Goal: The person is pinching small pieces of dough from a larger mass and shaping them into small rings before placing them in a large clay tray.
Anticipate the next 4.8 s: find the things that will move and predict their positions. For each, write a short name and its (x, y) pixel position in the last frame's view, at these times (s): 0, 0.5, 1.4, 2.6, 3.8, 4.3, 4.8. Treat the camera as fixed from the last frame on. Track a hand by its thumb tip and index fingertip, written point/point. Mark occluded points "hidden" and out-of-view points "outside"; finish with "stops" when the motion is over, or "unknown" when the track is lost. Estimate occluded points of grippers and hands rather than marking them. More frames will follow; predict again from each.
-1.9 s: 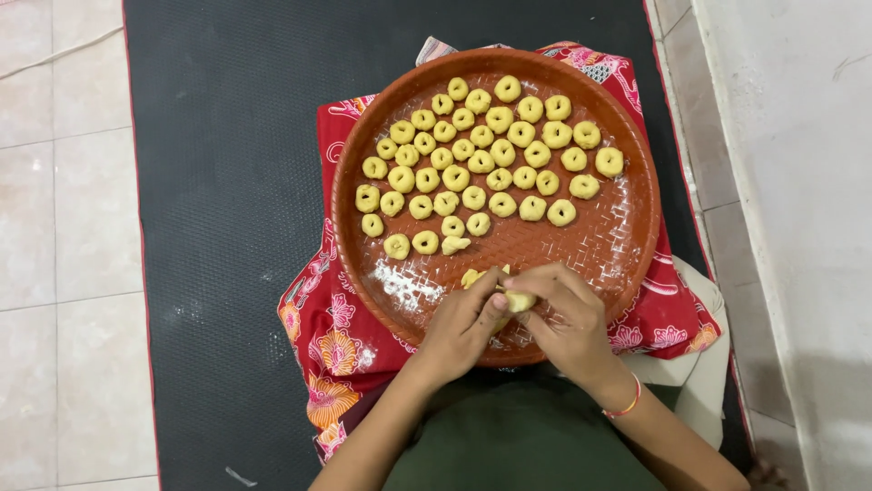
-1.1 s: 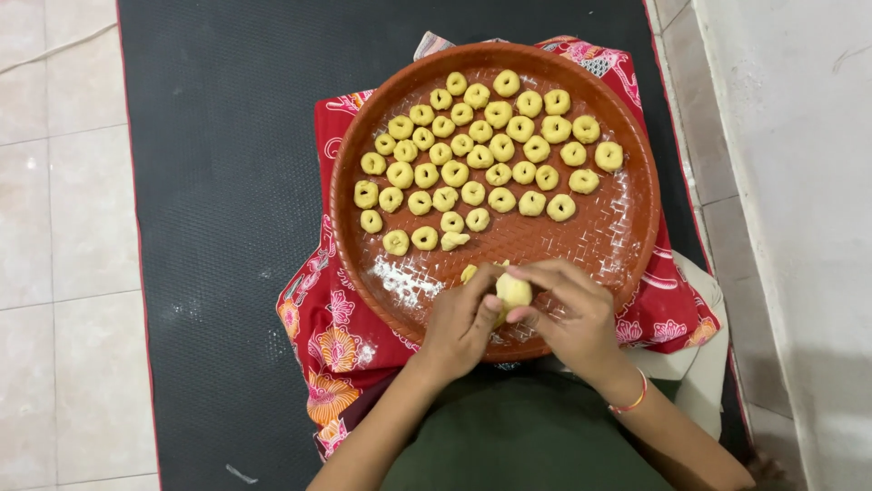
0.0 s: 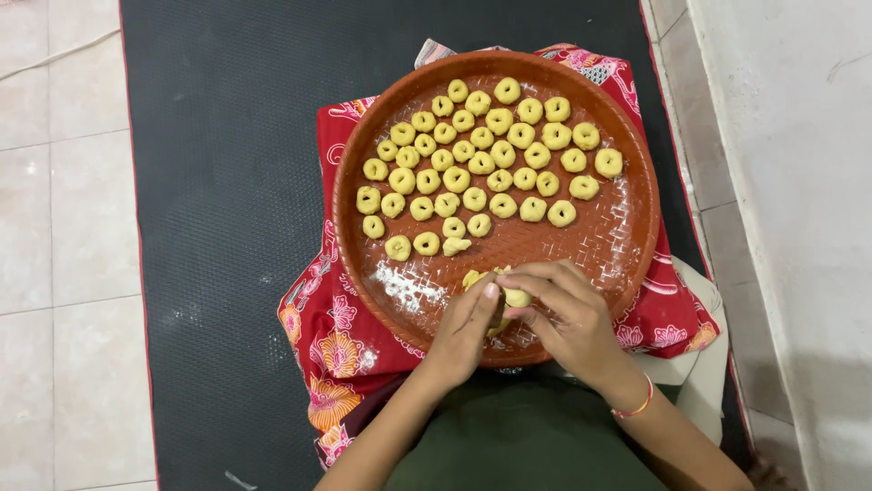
small yellow dough ring: (516, 296) (514, 302) (505, 299) (505, 300) (542, 272) (588, 207) (594, 210)
left hand: (490, 284)/(515, 308) (514, 300)/(503, 318) (509, 312)/(506, 295) (512, 310)/(515, 300) (486, 271)/(504, 266) (434, 297)/(448, 294) (437, 304)/(450, 303)
right hand: (503, 310)/(501, 279) (502, 302)/(494, 282) (512, 312)/(505, 286) (519, 307)/(508, 284) (550, 269)/(548, 247) (588, 204)/(588, 188) (463, 260)/(457, 245)

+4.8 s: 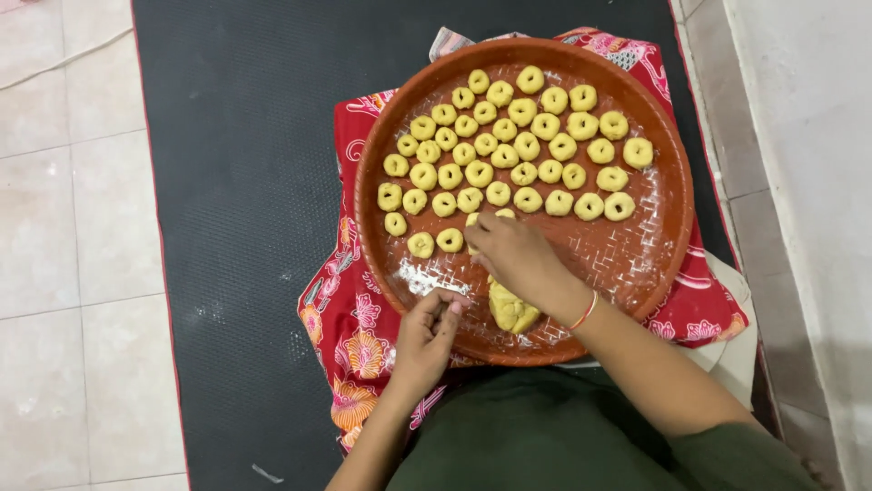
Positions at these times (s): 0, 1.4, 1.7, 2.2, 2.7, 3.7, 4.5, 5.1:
large yellow dough lump: (512, 306) (508, 302) (510, 299) (515, 298) (522, 287) stops
small yellow dough ball: hidden hidden hidden hidden hidden (628, 341) (602, 272) (571, 271)
left hand: (458, 305)/(470, 304) (513, 336)/(492, 285) (532, 330)/(497, 272) (518, 320)/(503, 276) (509, 320)/(503, 286) (496, 314)/(494, 261) (499, 310)/(484, 285) (497, 310)/(488, 285)
right hand: (481, 258)/(475, 243) (501, 287)/(511, 273) (501, 279)/(516, 270) (506, 266)/(518, 293) (537, 251)/(540, 292) (665, 320)/(647, 350) (627, 231)/(601, 282) (579, 250)/(569, 247)

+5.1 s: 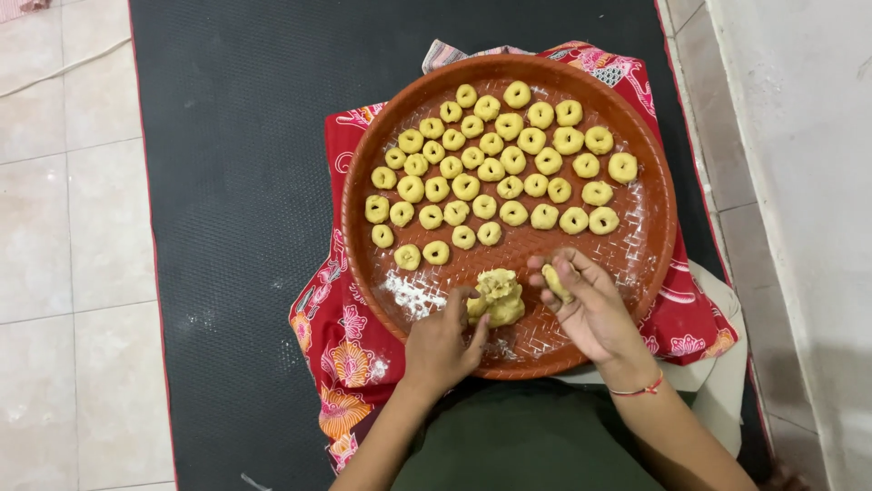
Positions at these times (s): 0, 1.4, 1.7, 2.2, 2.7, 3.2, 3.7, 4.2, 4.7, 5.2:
large yellow dough lump: (497, 299) (495, 291) (495, 291) (495, 291) (506, 290) (507, 283) stops
small yellow dough ball: (556, 282) (508, 328) (500, 333) (533, 342) (586, 269) (558, 294) (518, 294) (531, 300) (519, 301) (533, 316)
left hand: (482, 321)/(472, 296) (510, 332)/(508, 324) (517, 339)/(509, 341) (520, 357)/(507, 383) (501, 304)/(508, 288) (517, 320)/(520, 303) (509, 307)/(503, 300) (509, 306)/(520, 325) (518, 315)/(509, 326) (520, 320)/(519, 332)
right hand: (564, 262)/(554, 259) (497, 340)/(491, 315) (508, 327)/(496, 317) (535, 330)/(526, 342) (612, 270)/(581, 242) (547, 309)/(544, 278) (514, 315)/(492, 289) (521, 315)/(516, 289) (516, 321)/(507, 285) (527, 316)/(518, 309)

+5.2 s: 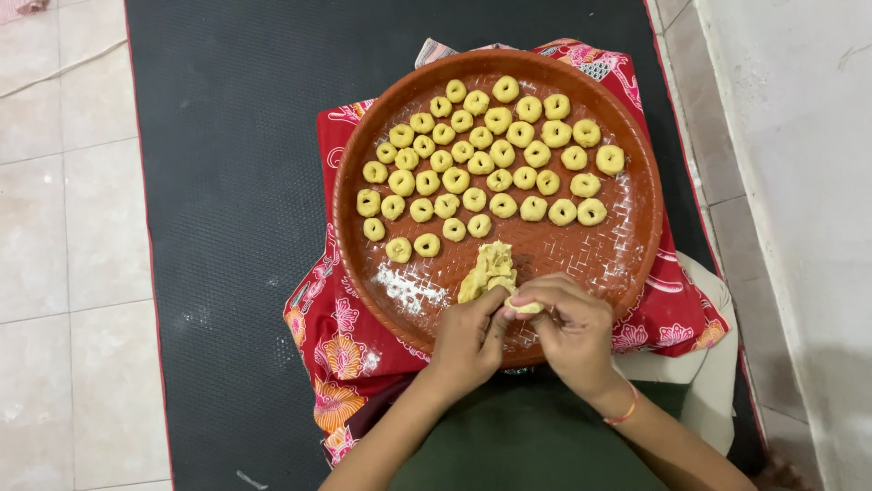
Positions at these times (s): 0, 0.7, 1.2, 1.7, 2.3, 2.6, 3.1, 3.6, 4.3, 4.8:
small yellow dough ball: (525, 306) (510, 290) (524, 288) (514, 289) (503, 276) (515, 291) (523, 282) (506, 288) (513, 282) (506, 279)
left hand: (511, 309)/(511, 321) (510, 299)/(519, 302) (509, 279)/(508, 294) (495, 270)/(507, 285) (482, 266)/(508, 286) (492, 272)/(518, 277) (486, 291)/(528, 284) (487, 282)/(515, 296) (486, 281)/(519, 274) (484, 253)/(527, 273)
right hand: (519, 305)/(510, 298) (514, 302)/(512, 290) (518, 307)/(534, 271) (502, 301)/(505, 269) (506, 293)/(501, 257) (506, 310)/(500, 269) (519, 279)/(506, 275) (511, 305)/(499, 260) (497, 288)/(492, 271) (506, 282)/(496, 256)

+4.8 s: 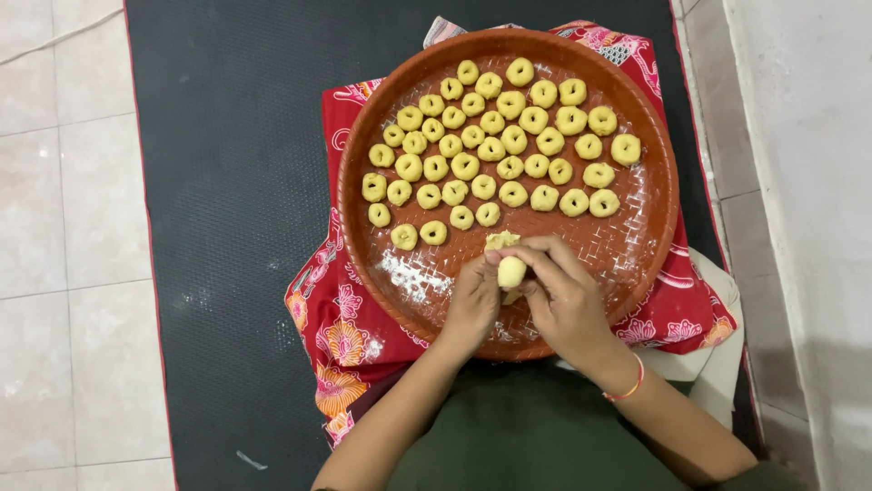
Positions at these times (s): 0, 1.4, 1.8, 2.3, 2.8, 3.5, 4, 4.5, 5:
left hand: (489, 244)/(533, 265) (496, 259)/(510, 285) (499, 269)/(503, 263) (503, 269)/(510, 297) (493, 250)/(514, 278) (496, 264)/(512, 292) (503, 269)/(508, 270) (508, 284)/(507, 277) (506, 282)/(502, 285)
right hand: (511, 274)/(502, 248) (521, 265)/(526, 241) (497, 290)/(503, 241) (505, 292)/(512, 252) (518, 277)/(514, 245) (517, 276)/(511, 254) (509, 280)/(507, 254) (510, 284)/(513, 253) (505, 286)/(507, 257)

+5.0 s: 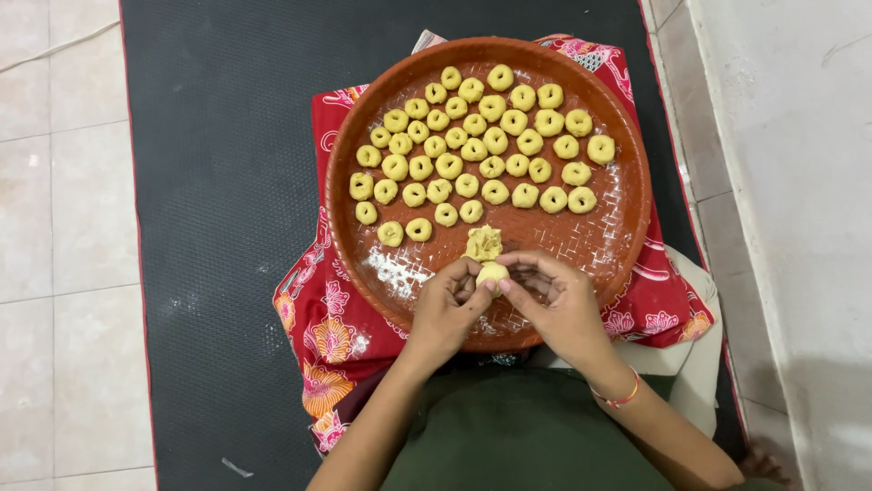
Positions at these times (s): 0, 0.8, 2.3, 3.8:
left hand: (495, 284)/(492, 287) (491, 289)/(495, 289) (503, 284)/(502, 273) (499, 288)/(507, 289)
right hand: (494, 287)/(496, 260) (489, 297)/(487, 270) (504, 276)/(505, 258) (509, 278)/(504, 262)

